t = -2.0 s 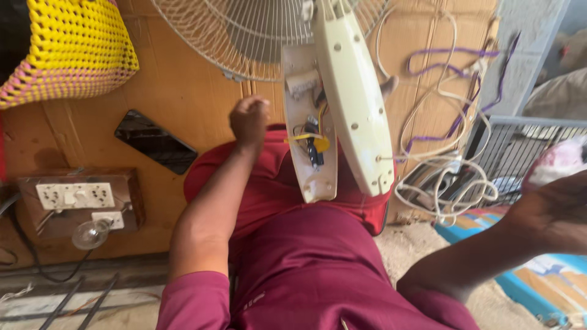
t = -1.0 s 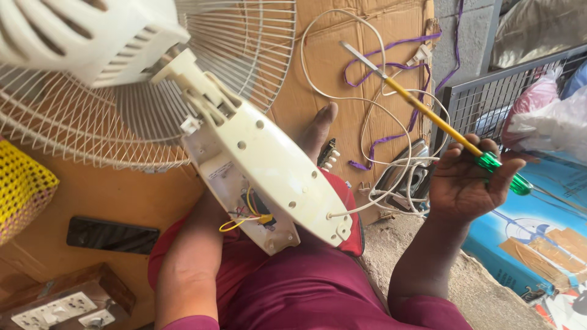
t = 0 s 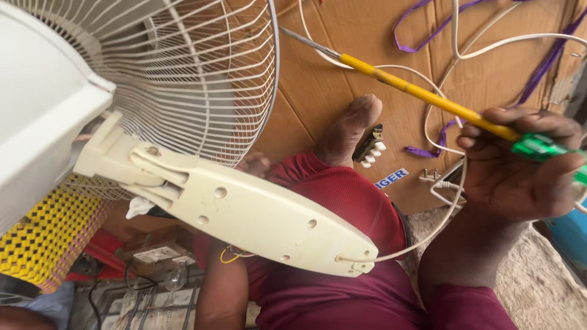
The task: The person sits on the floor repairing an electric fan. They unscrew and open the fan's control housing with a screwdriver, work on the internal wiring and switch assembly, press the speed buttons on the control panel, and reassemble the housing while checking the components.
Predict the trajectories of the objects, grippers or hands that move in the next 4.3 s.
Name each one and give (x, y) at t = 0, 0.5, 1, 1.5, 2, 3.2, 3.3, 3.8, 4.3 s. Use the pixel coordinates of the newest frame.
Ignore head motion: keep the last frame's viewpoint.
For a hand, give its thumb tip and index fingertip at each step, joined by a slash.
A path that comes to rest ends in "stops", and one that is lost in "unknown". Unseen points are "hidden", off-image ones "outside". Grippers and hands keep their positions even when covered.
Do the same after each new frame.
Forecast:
green screwdriver handle: (555, 156) (458, 127) (346, 163) (303, 137) hidden hidden hidden hidden (325, 162)
yellow screwdriver shaft: (404, 85) (339, 75) outside outside outside stops
cream fan control housing cover with switch and wiring: (232, 197) (232, 197) (232, 197) (232, 197) (232, 197) (232, 197) (232, 197) (308, 205) (304, 201)
left hand: (269, 161)/(264, 152) (219, 142)/(220, 129) (211, 132)/(218, 118) (215, 142)/(225, 128) (203, 146)/(202, 138) (268, 130)/(273, 120) (279, 132)/(284, 120) (311, 139)/(311, 124) (307, 142)/(299, 129)
right hand: (579, 165)/(526, 135) (444, 130)/(421, 99) (333, 151)/(335, 127) (301, 108)/(282, 94) (313, 87)/(311, 63) (304, 162)/(301, 153) (313, 162)/(309, 151) (334, 155)/(327, 148) (335, 158)/(330, 150)

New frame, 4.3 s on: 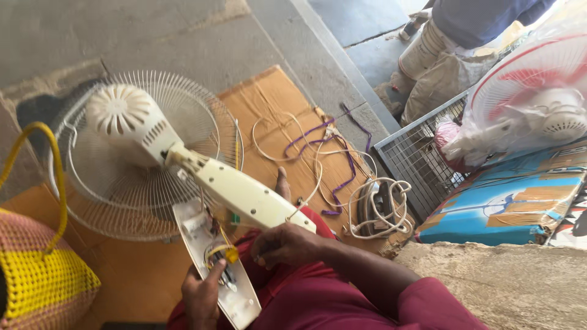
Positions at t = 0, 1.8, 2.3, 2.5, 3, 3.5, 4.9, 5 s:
cream fan control housing cover with switch and wiring: (216, 263) (230, 258) (235, 245) (233, 249) (232, 252) (223, 247) (245, 246) (245, 247)
left hand: (225, 247)/(215, 238) (243, 245)/(238, 232) (247, 240)/(227, 225) (243, 243)/(222, 230) (235, 240)/(223, 230) (232, 244)/(218, 234) (256, 238)/(239, 224) (255, 238)/(239, 225)
right hand: (261, 262)/(254, 258) (238, 260)/(231, 253) (229, 242)/(225, 240) (224, 244)/(222, 241) (219, 251)/(215, 245) (220, 250)/(217, 245) (227, 239)/(237, 238) (226, 239)/(238, 238)

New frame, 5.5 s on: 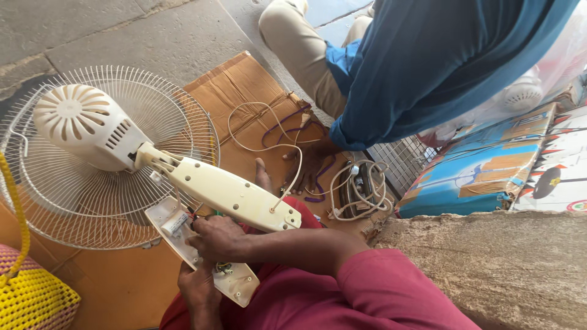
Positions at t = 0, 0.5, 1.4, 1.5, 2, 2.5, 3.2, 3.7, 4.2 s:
left hand: (212, 239)/(195, 225) (214, 240)/(199, 228) (218, 239)/(195, 227) (217, 240)/(195, 227) (213, 239)/(197, 229) (215, 241)/(198, 230) (214, 244)/(201, 229) (213, 239)/(198, 229) (180, 249)/(200, 227)
right hand: (187, 242)/(199, 236) (191, 244)/(194, 236) (189, 247)/(197, 244) (190, 248)/(196, 242) (192, 246)/(196, 240) (188, 246)/(195, 243) (196, 243)/(198, 240) (191, 248)/(192, 237) (373, 104)/(417, 61)

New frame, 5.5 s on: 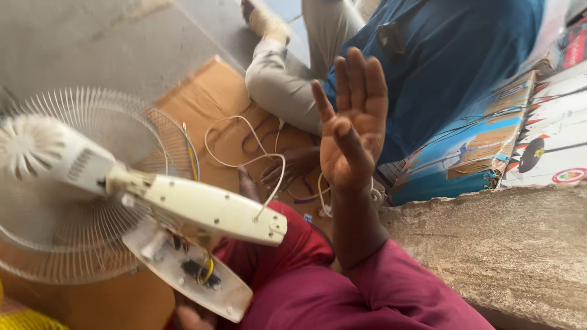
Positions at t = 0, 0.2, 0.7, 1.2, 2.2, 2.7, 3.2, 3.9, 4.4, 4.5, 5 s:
green screwdriver handle: (200, 231) (200, 231) hidden hidden (243, 174) (267, 171) (261, 169) (250, 170) (242, 163) (247, 153) (387, 72)
yellow screwdriver shaft: (191, 154) (191, 154) (191, 154) (191, 154) (222, 149) (233, 170) (231, 179) (225, 179) (222, 178) (224, 173) (287, 129)
left hand: (175, 265)/(186, 246) (175, 269)/(187, 254) (189, 279)/(194, 267) (192, 278)/(195, 262) (161, 279)/(176, 249) (173, 251)/(177, 244) (177, 246)/(179, 239) (177, 246)/(175, 241) (173, 245)/(175, 239) (179, 246)/(178, 240) (200, 245)/(190, 236)
right hand: (340, 119)/(370, 65) (263, 122)/(255, 108) (216, 202)/(210, 204) (207, 199)/(202, 191) (233, 173)/(234, 164) (261, 177)/(260, 169) (251, 176)/(250, 159) (238, 176)/(240, 155) (226, 170)/(228, 145) (232, 160)/(234, 130) (397, 73)/(429, 41)

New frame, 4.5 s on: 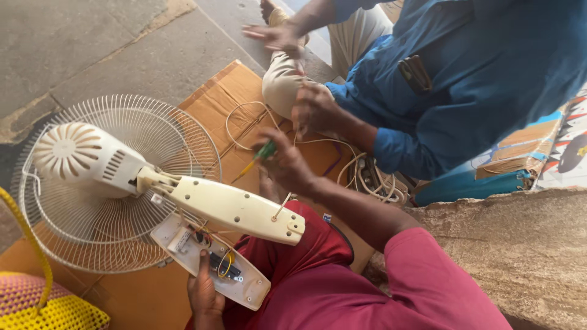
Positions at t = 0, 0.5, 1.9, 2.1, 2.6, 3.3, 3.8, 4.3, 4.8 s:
green screwdriver handle: (266, 151) (428, 56) (287, 144) (282, 143) (297, 145) (274, 164) (246, 201) (240, 203) (243, 187)
yellow screwdriver shaft: (244, 171) (313, 123) (234, 212) (233, 211) (241, 209) (225, 222) (221, 238) (220, 236) (219, 233)
left hand: (202, 242)/(201, 236) (222, 241)/(212, 231) (227, 241)/(223, 240) (228, 242)/(221, 241) (224, 238)/(219, 242) (220, 238)/(214, 234) (216, 242)/(203, 233) stops
right hand: (252, 158)/(254, 128) (422, 65)/(460, 29) (281, 163)/(305, 119) (277, 164)/(302, 117) (307, 141)/(319, 101) (275, 163)/(276, 127) (260, 210)/(246, 176) (244, 209)/(232, 174) (233, 198)/(224, 170)

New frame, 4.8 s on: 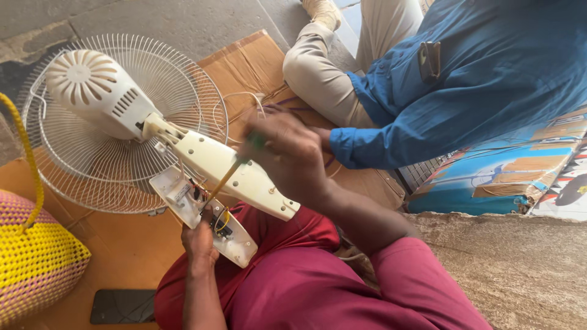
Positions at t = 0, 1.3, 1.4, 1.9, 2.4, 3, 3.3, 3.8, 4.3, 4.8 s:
green screwdriver handle: (251, 147) (208, 215) (198, 250) (209, 257) (274, 121) (245, 144) (227, 175) (232, 176) (261, 100) (285, 38)
yellow screwdriver shaft: (218, 187) (105, 267) (84, 273) (79, 313) (206, 231) (214, 237) (193, 244) (216, 221) (226, 160) (234, 111)
left hand: (210, 200)/(196, 190) (91, 266)/(91, 243) (75, 272)/(81, 247) outside (196, 264)/(204, 266) (207, 261)/(208, 256) (204, 246)/(193, 236) (221, 232)/(226, 219) (210, 216)/(203, 206) (222, 204)/(210, 202)
right hand: (239, 156)/(237, 124) (202, 220)/(205, 216) (210, 254)/(202, 245) (212, 270)/(216, 250) (284, 117)/(284, 82) (249, 147)/(243, 111) (223, 183)/(214, 140) (239, 195)/(216, 144) unknown

